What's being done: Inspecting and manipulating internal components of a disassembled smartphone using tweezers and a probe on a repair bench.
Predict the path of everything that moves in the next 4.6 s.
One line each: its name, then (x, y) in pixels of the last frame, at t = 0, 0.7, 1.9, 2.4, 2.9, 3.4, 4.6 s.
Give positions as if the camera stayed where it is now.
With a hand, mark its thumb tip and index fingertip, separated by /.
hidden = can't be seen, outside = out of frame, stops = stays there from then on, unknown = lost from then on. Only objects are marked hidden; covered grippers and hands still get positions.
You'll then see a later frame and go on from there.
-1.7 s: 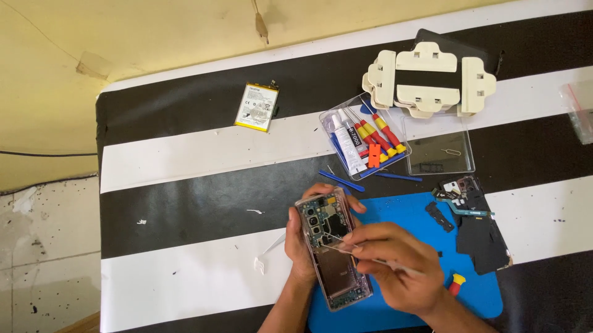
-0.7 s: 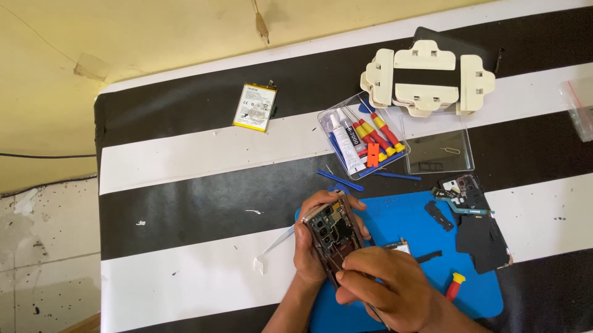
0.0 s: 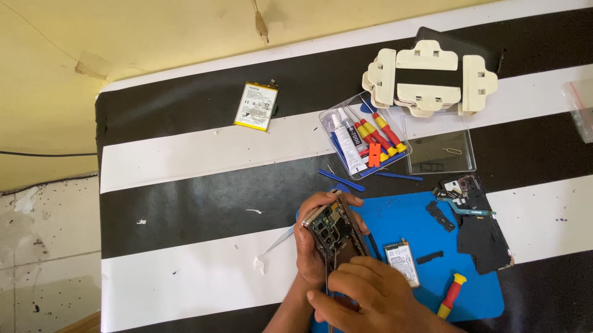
opened smartphone with exposed circuit board: (341, 249) (343, 249) (336, 242) (333, 239) (332, 246) (334, 245) (332, 239)
metal tweezers: (330, 291) (318, 294) (330, 289) (324, 290) (362, 282) (345, 279) (338, 285)
left hand: (305, 229)/(336, 199) (305, 230)/(334, 201) (292, 226)/(320, 196) (288, 225)/(311, 191) (290, 221)/(323, 194) (296, 224)/(327, 197) (288, 227)/(309, 194)
right hand: (313, 322)/(311, 294) (298, 324)/(293, 298) outside/(315, 294) outside/(306, 292) (347, 279)/(344, 269) (342, 282)/(337, 272) (339, 289)/(327, 277)

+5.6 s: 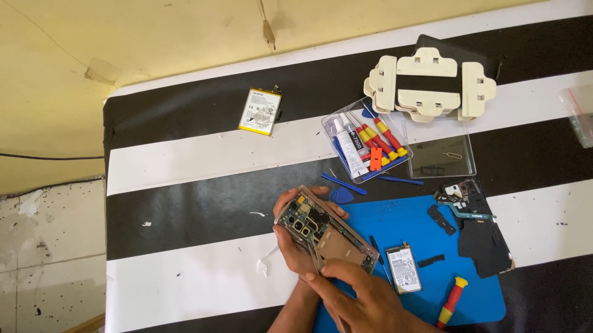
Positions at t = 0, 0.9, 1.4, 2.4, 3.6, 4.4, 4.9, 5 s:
opened smartphone with exposed circuit board: (327, 237) (356, 265) (355, 265) (355, 262) (358, 263) (361, 262) (349, 264) (350, 264)
metal tweezers: (326, 285) (371, 262) (379, 260) (373, 274) (365, 273) (349, 284) (436, 218) (432, 219)
left hand: (279, 225)/(299, 192) (329, 216)/(371, 209) (328, 216)/(369, 209) (332, 228)/(370, 208) (335, 230)/(370, 211) (337, 230)/(372, 214) (319, 211)/(361, 199) (320, 212)/(361, 197)
right hand: outside/(313, 272) (364, 265)/(360, 255) (367, 261)/(367, 252) (359, 274)/(362, 264) (350, 285)/(355, 268) (336, 288)/(340, 272) (414, 219)/(418, 209) (405, 221)/(409, 212)

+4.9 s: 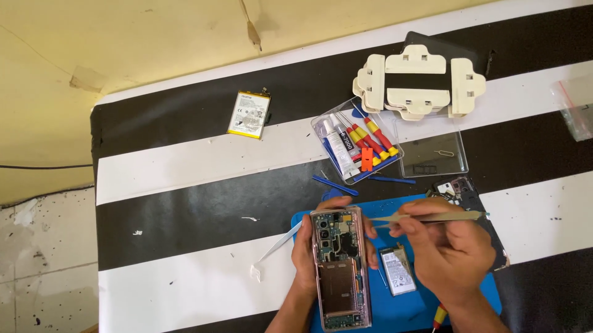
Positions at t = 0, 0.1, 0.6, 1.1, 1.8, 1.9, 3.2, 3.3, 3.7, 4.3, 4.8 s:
metal tweezers: (426, 218) (422, 220) (410, 231) (412, 221) (404, 221) (404, 218) (402, 205) (402, 206) (402, 207) (401, 209) (395, 223)
right hand: (404, 220)/(409, 210) (396, 222)/(400, 213) (383, 226)/(390, 222) (391, 214)/(395, 217) (384, 215)/(387, 222) (384, 209)/(390, 219) (385, 195)/(393, 205) (383, 197)/(392, 208) (384, 197)/(391, 209) (385, 202)/(390, 212) (379, 221)/(378, 222)

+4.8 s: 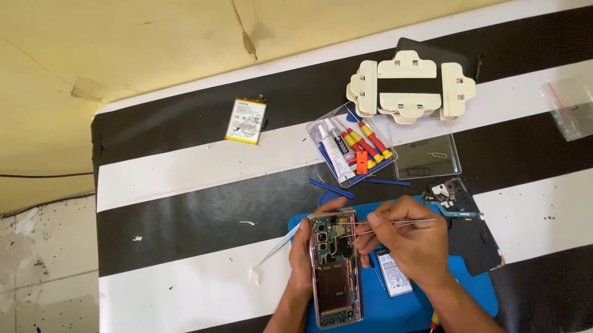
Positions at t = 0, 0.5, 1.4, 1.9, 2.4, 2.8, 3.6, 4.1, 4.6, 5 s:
metal tweezers: (389, 224) (386, 221) (387, 228) (389, 239) (393, 230) (397, 235) (391, 234) (392, 230) (395, 229) (384, 233)
left hand: (308, 218)/(347, 202) (308, 220)/(347, 206) (310, 219)/(345, 204) (315, 220)/(350, 205) (319, 221)/(357, 210) (321, 222)/(357, 211) (310, 216)/(347, 213) (313, 218)/(351, 216) stops
right hand: (373, 223)/(373, 223) (369, 215)/(375, 224) (366, 223)/(370, 231) (364, 230)/(371, 242) (374, 225)/(379, 235) (375, 227)/(378, 234) (369, 228)/(372, 233) (371, 226)/(374, 230) (369, 241)/(374, 223) (362, 238)/(363, 222)

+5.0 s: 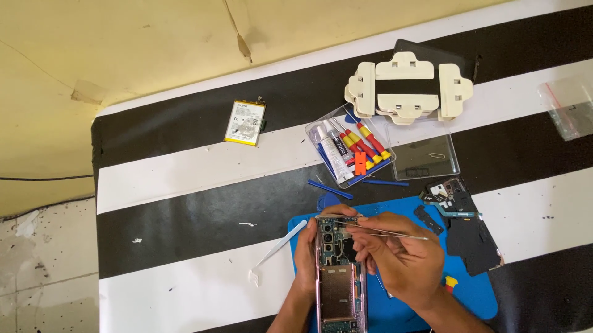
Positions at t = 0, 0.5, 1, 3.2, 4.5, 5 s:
opened smartphone with exposed circuit board: (341, 274) (346, 269) (351, 258) (337, 258) (356, 267) (357, 268)
metal tweezers: (382, 232) (379, 225) (384, 211) hidden (404, 233) (407, 229)
left hand: (314, 219)/(351, 215) (317, 213)/(352, 201) (322, 213)/(350, 205) (304, 213)/(341, 193) (329, 217)/(359, 208) (330, 218)/(361, 210)
right hand: (360, 237)/(361, 222) (360, 229)/(360, 214) (364, 216)/(365, 205) (471, 258)/(416, 244) (388, 230)/(393, 227) (392, 229)/(398, 225)

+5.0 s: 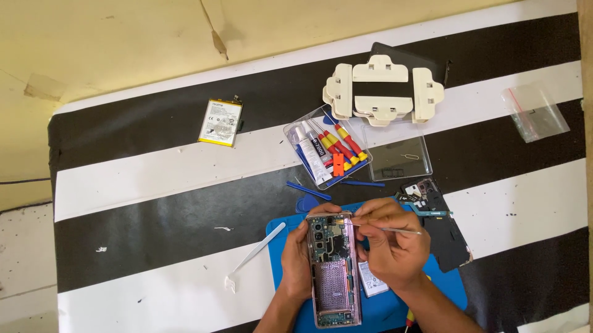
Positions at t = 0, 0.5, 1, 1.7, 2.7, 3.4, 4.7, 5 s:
metal tweezers: (382, 228) (384, 217) (387, 222) (378, 233) (366, 242) (359, 243) (356, 248) (362, 253)
left hand: (307, 219)/(338, 211) (312, 219)/(343, 215) (306, 221)/(340, 217) (312, 225)/(345, 219) (301, 217)/(329, 205) stops
right hand: (367, 229)/(373, 225) (368, 220)/(369, 219) (377, 224)/(376, 219) (369, 236)/(371, 230) (348, 248)/(361, 231) (340, 250)/(347, 234) (333, 250)/(340, 234) (344, 253)/(351, 242)

